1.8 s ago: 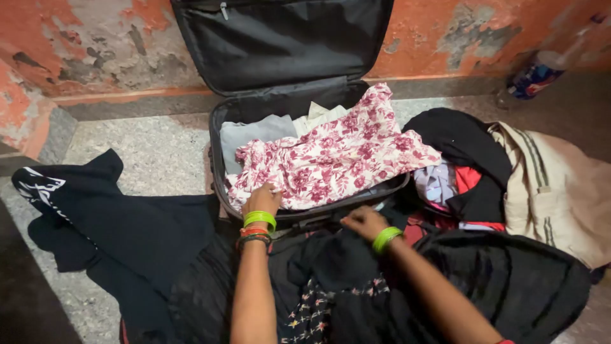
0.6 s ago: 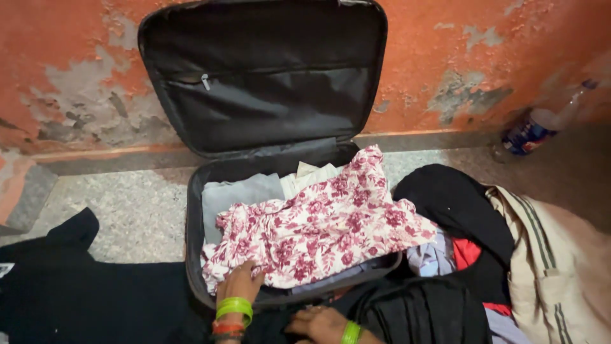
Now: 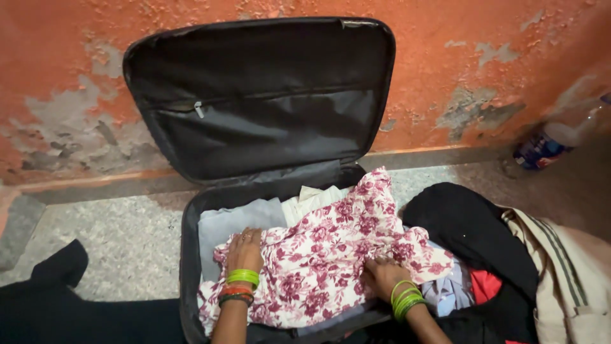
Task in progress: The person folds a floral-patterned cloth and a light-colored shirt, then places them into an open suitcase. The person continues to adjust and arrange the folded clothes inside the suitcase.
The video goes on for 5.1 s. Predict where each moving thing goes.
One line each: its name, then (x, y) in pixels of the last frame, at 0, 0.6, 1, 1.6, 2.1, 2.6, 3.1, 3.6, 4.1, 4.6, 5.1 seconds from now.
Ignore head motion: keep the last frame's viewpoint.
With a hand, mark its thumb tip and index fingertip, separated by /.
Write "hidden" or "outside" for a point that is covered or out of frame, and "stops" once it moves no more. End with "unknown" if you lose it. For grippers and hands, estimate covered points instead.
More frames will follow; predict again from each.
pink and white floral cloth: (323, 260) (322, 258) (318, 256) (314, 259) (318, 264) (316, 264) (316, 265) (313, 268) (287, 283) (288, 284) (290, 279)
left hand: (253, 244)/(259, 228) (228, 243)/(227, 239) (267, 251)/(257, 239) (255, 248)/(255, 245) (263, 269)/(260, 265) (261, 268)/(260, 259) (261, 267)/(258, 260) (267, 265)/(266, 262) (267, 277)/(267, 276) (275, 279)/(273, 276) (278, 257)/(271, 254)
right hand: (364, 276)/(370, 266) (361, 267)/(365, 264) (333, 247)/(332, 241) (360, 189)/(360, 180) (422, 212)/(421, 210) (396, 198)/(401, 199) (399, 200)/(408, 204) (400, 206)/(408, 208) (314, 238)/(312, 230) (327, 308)/(308, 277) (317, 291)/(313, 280)

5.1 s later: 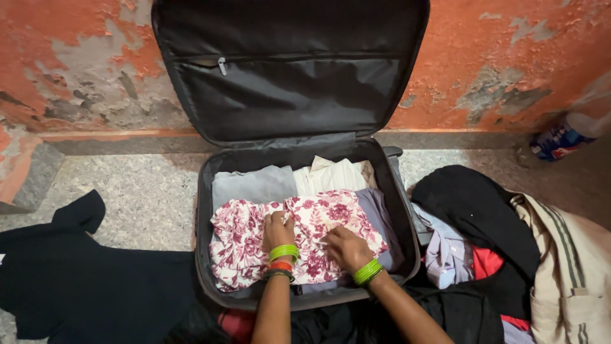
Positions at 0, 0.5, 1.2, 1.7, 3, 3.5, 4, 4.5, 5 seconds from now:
pink and white floral cloth: (301, 237) (298, 239) (297, 238) (297, 241) (305, 238) (311, 233) (276, 233) (264, 231) (262, 235)
left hand: (290, 217)/(284, 214) (304, 222)/(303, 221) (307, 216)/(300, 221) (298, 223)/(288, 215) (270, 216)/(253, 202) (236, 216)/(242, 210) (230, 216)/(242, 210) (234, 229)/(216, 223) (263, 219)/(253, 207)
right hand: (327, 249)/(323, 239) (334, 233)/(329, 224) (324, 270)/(311, 249) (332, 242)/(328, 235) (378, 204)/(372, 201) (388, 195)/(383, 192) (311, 195)/(307, 189) (311, 216)/(308, 218) (284, 222)/(289, 229)

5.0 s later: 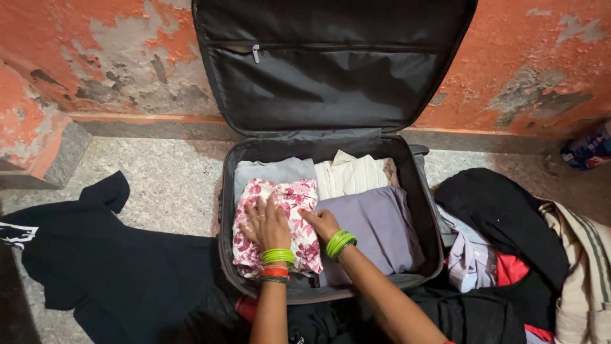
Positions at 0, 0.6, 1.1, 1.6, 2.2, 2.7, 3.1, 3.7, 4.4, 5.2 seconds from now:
pink and white floral cloth: (279, 225) (291, 205) (322, 203) (326, 222) (326, 224) (325, 227) (321, 224) (321, 226) (322, 227) (317, 223)
left hand: (281, 209)/(271, 196) (260, 196)/(257, 179) (265, 181)/(285, 182) (274, 194)/(272, 193) (285, 195)/(285, 198) (287, 200)/(288, 197) (288, 204)/(282, 198) (282, 197)/(275, 193) (280, 200)/(266, 206) (286, 201)/(272, 203)
right hand: (301, 213)/(306, 221) (307, 204)/(297, 192) (327, 242)/(323, 226) (369, 194)/(373, 188) (358, 199)/(359, 195) (354, 206)/(352, 199) (358, 201)/(358, 193) (353, 206)/(354, 198) (361, 199)/(363, 201) (342, 212)/(336, 205)

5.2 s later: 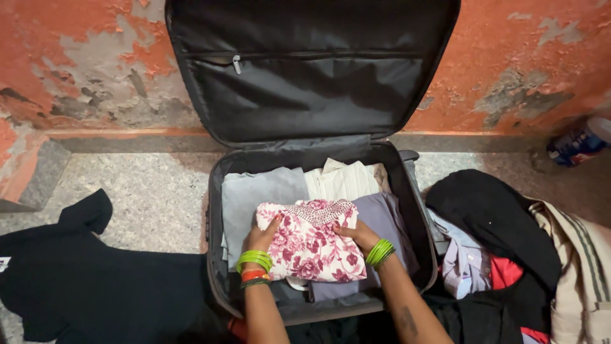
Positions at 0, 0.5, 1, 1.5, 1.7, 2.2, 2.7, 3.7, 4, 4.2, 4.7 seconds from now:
pink and white floral cloth: (310, 241) (349, 172) (348, 176) (346, 173) (345, 176) (346, 184) (352, 188) (349, 182) (349, 182) (349, 182) (351, 176)
left hand: (278, 219)/(264, 221) (313, 166)/(307, 161) (330, 197)/(308, 188) (349, 199)/(340, 175) (351, 207)/(337, 177) (343, 219)/(329, 184) (333, 248)/(324, 221) (337, 241)/(330, 214) (338, 239)/(330, 214) (337, 238)/(329, 216) (332, 238)/(326, 220)
right hand: (335, 229)/(329, 221) (378, 163)/(382, 157) (348, 183)/(350, 168) (349, 187)/(360, 162) (348, 189)/(360, 162) (349, 193)/(361, 169) (363, 217)/(368, 197) (351, 229)/(349, 214) (355, 225)/(354, 213) (354, 226)/(359, 220) (313, 193)/(315, 172)

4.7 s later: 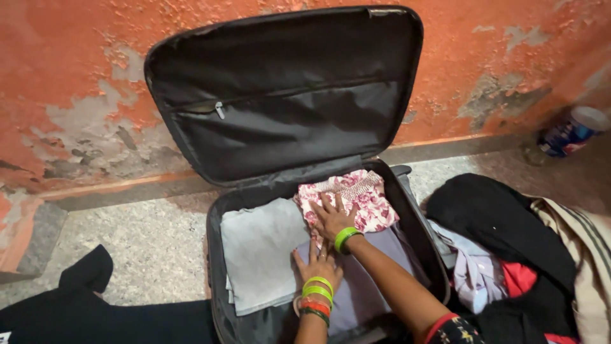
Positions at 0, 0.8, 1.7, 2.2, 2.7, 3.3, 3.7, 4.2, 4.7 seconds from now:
light lavender shirt: (475, 269) (475, 269) (475, 269) (475, 269) (486, 261) (474, 255) (572, 209) (592, 232) (407, 257)
left hand: (338, 268)/(330, 249) (341, 267)/(331, 247) (341, 267)/(332, 247) (345, 291)/(337, 262) (343, 291)/(334, 262) (341, 292)/(332, 264) stops
right hand: (313, 223)/(312, 201) (349, 206)/(356, 183) (366, 237)/(367, 214) (415, 290)/(409, 269) (459, 276)/(479, 255) (496, 254)/(487, 263) outside outside (434, 271)/(429, 223)

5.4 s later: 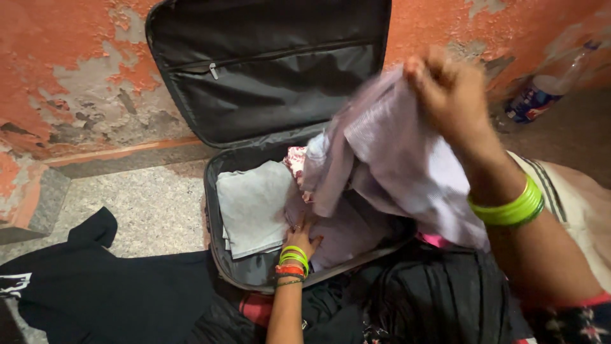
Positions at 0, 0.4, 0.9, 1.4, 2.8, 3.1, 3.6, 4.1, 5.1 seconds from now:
light lavender shirt: (387, 158) (271, 170) (274, 199) (286, 195) (293, 195) (296, 192) (293, 193) (299, 193) (279, 199)
left hand: (321, 240)/(313, 218) (319, 235)/(307, 231) (315, 234)/(306, 231) (312, 232)/(305, 226) (313, 238)/(300, 229) (280, 218)/(263, 208) (279, 228)/(275, 219) (294, 212)/(280, 211) (299, 220)/(273, 205)
right hand: (409, 67)/(424, 84) (329, 98)/(335, 104) (297, 226)/(306, 196) (351, 178)/(349, 172) (347, 218)/(347, 195) (348, 227)/(348, 199) (349, 222)/(347, 200) stops

